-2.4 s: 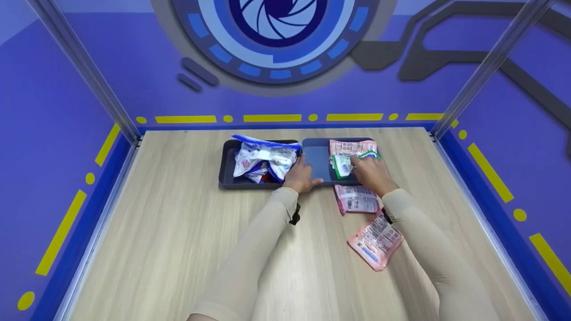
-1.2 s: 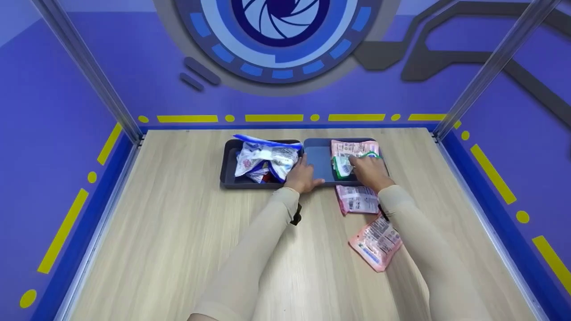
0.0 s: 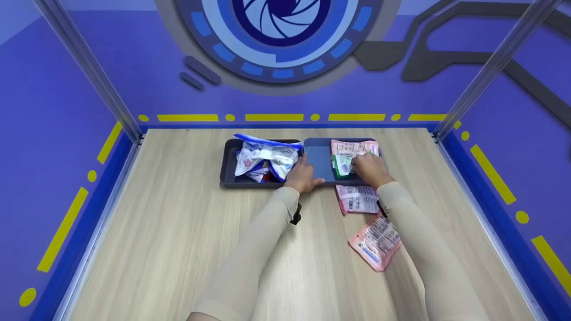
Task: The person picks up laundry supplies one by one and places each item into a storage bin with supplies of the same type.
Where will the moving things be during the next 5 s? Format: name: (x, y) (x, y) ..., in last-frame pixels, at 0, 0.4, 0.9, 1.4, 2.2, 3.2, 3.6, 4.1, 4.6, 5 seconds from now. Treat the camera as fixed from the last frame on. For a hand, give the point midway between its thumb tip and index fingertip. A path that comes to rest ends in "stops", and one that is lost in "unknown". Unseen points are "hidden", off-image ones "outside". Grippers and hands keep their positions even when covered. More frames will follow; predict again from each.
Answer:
right hand: (354, 170) (357, 171) (356, 173) (356, 173) (356, 174) (361, 176) (363, 182) (366, 197) (370, 215) (370, 227)

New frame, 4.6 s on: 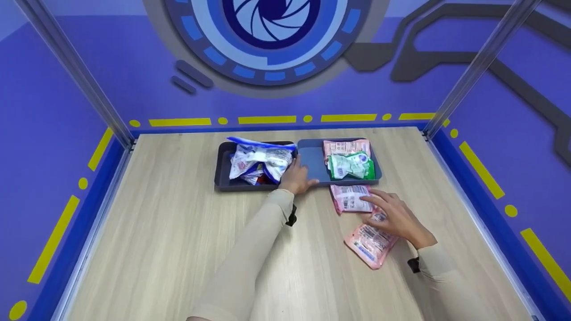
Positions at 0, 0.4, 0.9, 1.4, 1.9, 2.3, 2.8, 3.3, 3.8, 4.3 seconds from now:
right hand: (365, 213) (365, 225) (365, 233) (370, 240) (371, 240) (375, 241) (374, 240) (378, 238) stops

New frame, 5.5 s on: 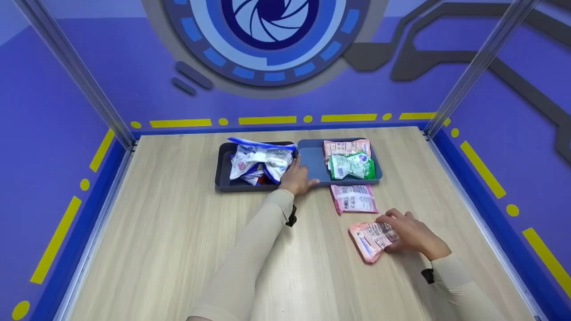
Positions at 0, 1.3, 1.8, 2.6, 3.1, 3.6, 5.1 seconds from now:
salmon pink pouch: (376, 238) (378, 218) (376, 210) (372, 198) (368, 191) (363, 184) (347, 156)
right hand: (383, 238) (385, 220) (384, 211) (378, 199) (376, 192) (370, 184) (354, 161)

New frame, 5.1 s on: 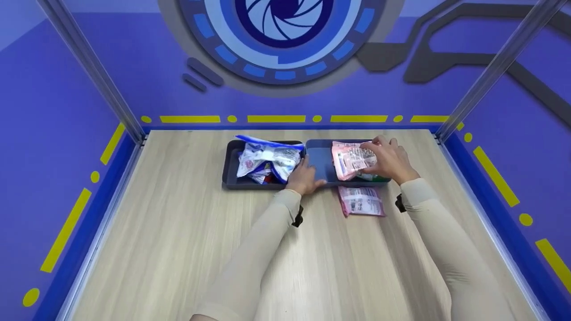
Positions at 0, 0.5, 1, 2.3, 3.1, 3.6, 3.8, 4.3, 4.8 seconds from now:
salmon pink pouch: (356, 158) (353, 155) (346, 149) (336, 148) (328, 149) (326, 150) stops
right hand: (363, 163) (360, 159) (354, 153) (345, 149) (338, 150) (336, 152) stops

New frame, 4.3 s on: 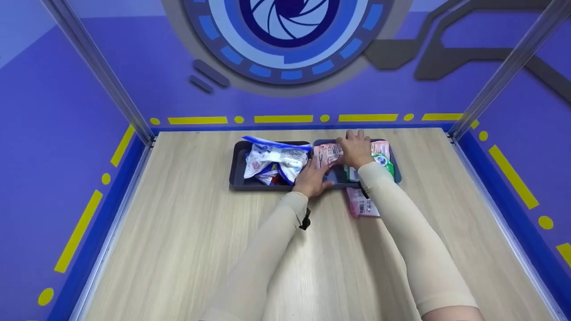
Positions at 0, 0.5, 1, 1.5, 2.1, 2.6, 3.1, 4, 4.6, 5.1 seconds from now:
right hand: (339, 155) (341, 153) (348, 153) (349, 156) (349, 156) (350, 157) (348, 163) (349, 176) (353, 189) (359, 202)

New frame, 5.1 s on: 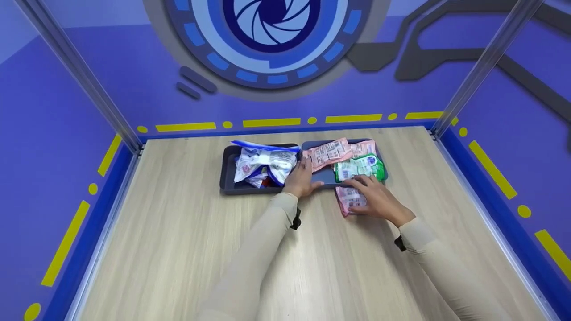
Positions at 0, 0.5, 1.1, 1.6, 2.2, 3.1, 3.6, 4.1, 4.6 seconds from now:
right hand: (348, 200) (352, 204) (354, 206) (354, 206) (355, 206) (358, 207) (358, 208) (360, 207) (361, 204)

